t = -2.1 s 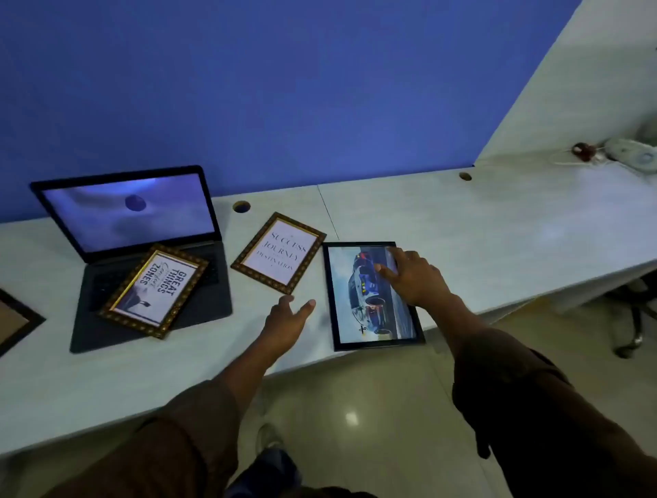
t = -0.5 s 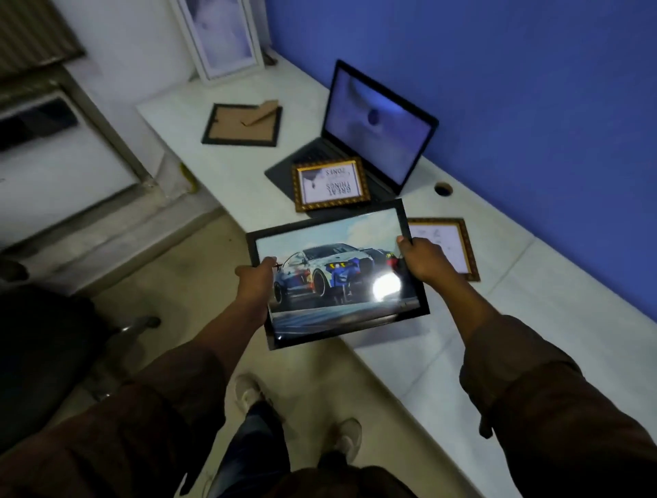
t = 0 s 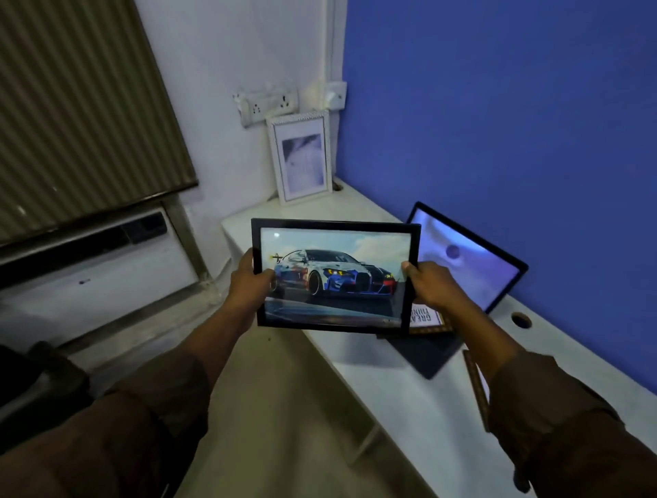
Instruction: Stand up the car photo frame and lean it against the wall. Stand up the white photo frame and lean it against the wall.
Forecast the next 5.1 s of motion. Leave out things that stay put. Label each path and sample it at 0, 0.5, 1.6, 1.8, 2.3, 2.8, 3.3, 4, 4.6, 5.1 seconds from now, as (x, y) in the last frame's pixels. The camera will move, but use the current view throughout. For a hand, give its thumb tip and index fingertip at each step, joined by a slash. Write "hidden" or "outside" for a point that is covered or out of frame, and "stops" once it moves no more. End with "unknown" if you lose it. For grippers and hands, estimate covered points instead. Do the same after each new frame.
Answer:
black-framed car photo: (335, 276) (327, 187) (393, 186) (398, 195) (400, 203) (400, 198) (384, 189) stops
left hand: (273, 278)/(269, 251) (272, 169)/(272, 160) (365, 158)/(365, 155) (369, 166)/(371, 161) (370, 173)/(372, 169) (363, 172)/(358, 168) (322, 173)/(314, 169) (277, 170)/(271, 168) (272, 162)/(274, 164) (274, 135)/(278, 144)
right hand: (406, 263)/(408, 287) (381, 168)/(384, 186) (408, 175)/(420, 184) (411, 184)/(425, 193) (410, 193)/(426, 202) (403, 187)/(422, 196) (358, 170)/(380, 171) (322, 156)/(332, 153) (330, 159)/(329, 159) (342, 163)/(340, 157)

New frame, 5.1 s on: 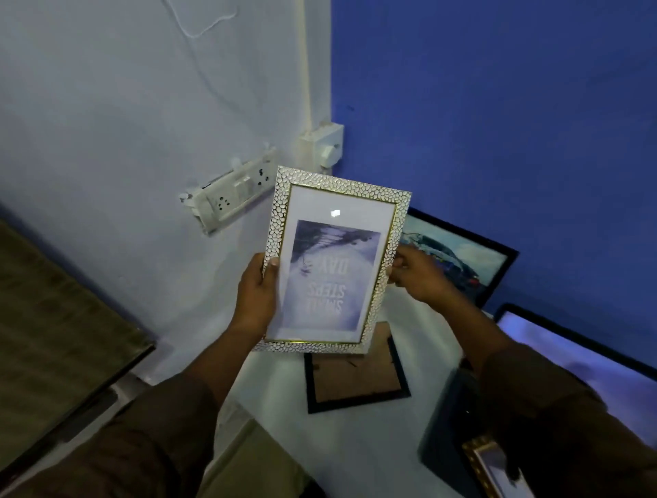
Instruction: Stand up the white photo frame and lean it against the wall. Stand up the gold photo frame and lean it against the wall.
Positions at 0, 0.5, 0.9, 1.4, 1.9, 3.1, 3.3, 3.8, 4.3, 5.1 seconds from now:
white 'Small Steps' photo frame: (330, 263) (461, 332) (629, 441) outside outside outside outside outside outside outside
left hand: (274, 259)/(280, 267) (415, 283)/(413, 291) (585, 357)/(567, 332) outside outside outside outside outside outside outside
right hand: (388, 271)/(380, 259) (644, 298)/(643, 280) outside unknown

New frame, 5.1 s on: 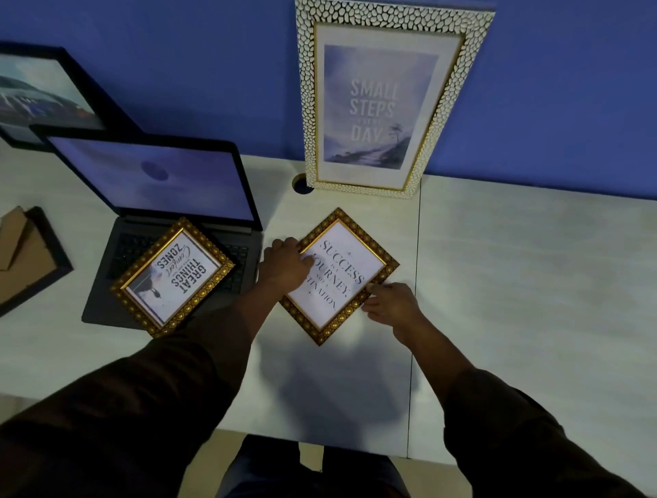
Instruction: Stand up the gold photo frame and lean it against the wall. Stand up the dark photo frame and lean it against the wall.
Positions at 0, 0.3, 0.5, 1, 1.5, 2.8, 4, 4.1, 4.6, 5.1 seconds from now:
gold 'Success' photo frame: (333, 275) (327, 287) (321, 288) (194, 296) outside outside outside stops
left hand: (312, 255)/(296, 250) (289, 264)/(288, 269) (276, 270)/(281, 276) (120, 323)/(128, 316) outside outside outside outside outside outside
right hand: (368, 287)/(366, 295) (370, 286)/(369, 294) (362, 292)/(364, 296) (227, 284)/(230, 289) outside outside outside outside (10, 264)/(28, 249) (32, 306)/(12, 303)

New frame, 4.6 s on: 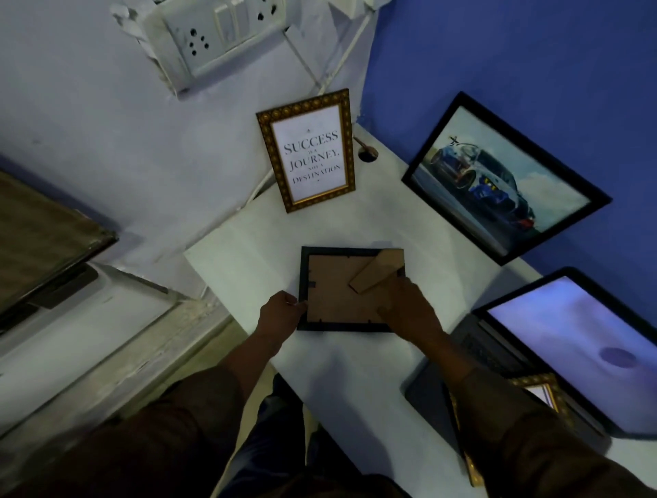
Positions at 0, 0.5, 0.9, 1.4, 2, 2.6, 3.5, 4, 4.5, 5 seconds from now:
dark 'Stay Focused' photo frame: (352, 289) (361, 296) (362, 274) (372, 254) (374, 232) (422, 327) outside outside outside outside
left hand: (307, 302)/(299, 308) (310, 302)/(305, 313) (318, 286)/(321, 293) (304, 240)/(324, 264) (322, 251)/(332, 239) (360, 326)/(381, 328) outside outside outside outside
right hand: (384, 306)/(390, 293) (369, 348)/(359, 336) (365, 304)/(362, 297) (386, 261)/(383, 251) (454, 250)/(434, 244) (503, 387)/(485, 407) outside outside outside outside

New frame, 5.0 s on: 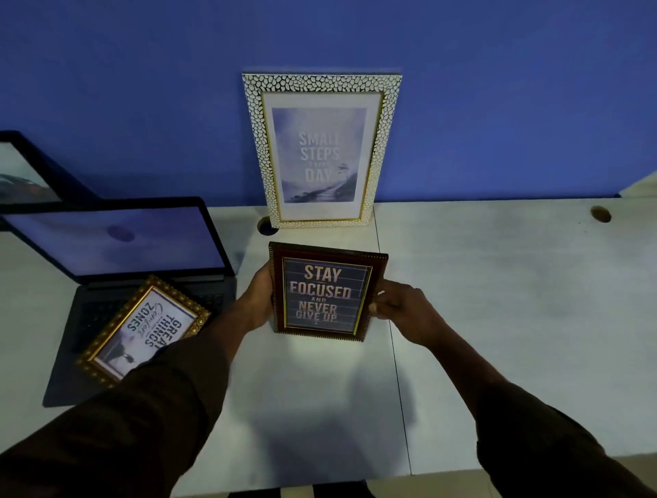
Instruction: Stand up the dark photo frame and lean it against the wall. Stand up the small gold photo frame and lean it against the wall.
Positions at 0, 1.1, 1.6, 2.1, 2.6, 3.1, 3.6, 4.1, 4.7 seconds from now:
dark 'Stay Focused' photo frame: (324, 293) (354, 277) (354, 277) (354, 277) (354, 277) (354, 277) (354, 277) hidden hidden
small gold 'Great Things' photo frame: (144, 335) (144, 335) (144, 335) (155, 338) (134, 337) outside outside outside outside
left hand: (283, 258)/(307, 269) (182, 319)/(214, 324) (40, 392)/(66, 390) (78, 355)/(88, 359) (69, 336)/(66, 332) outside outside outside outside
right hand: (375, 305)/(370, 296) (317, 377)/(341, 353) (180, 387)/(209, 356) (177, 329)/(198, 312) (149, 316)/(157, 306) outside outside outside outside

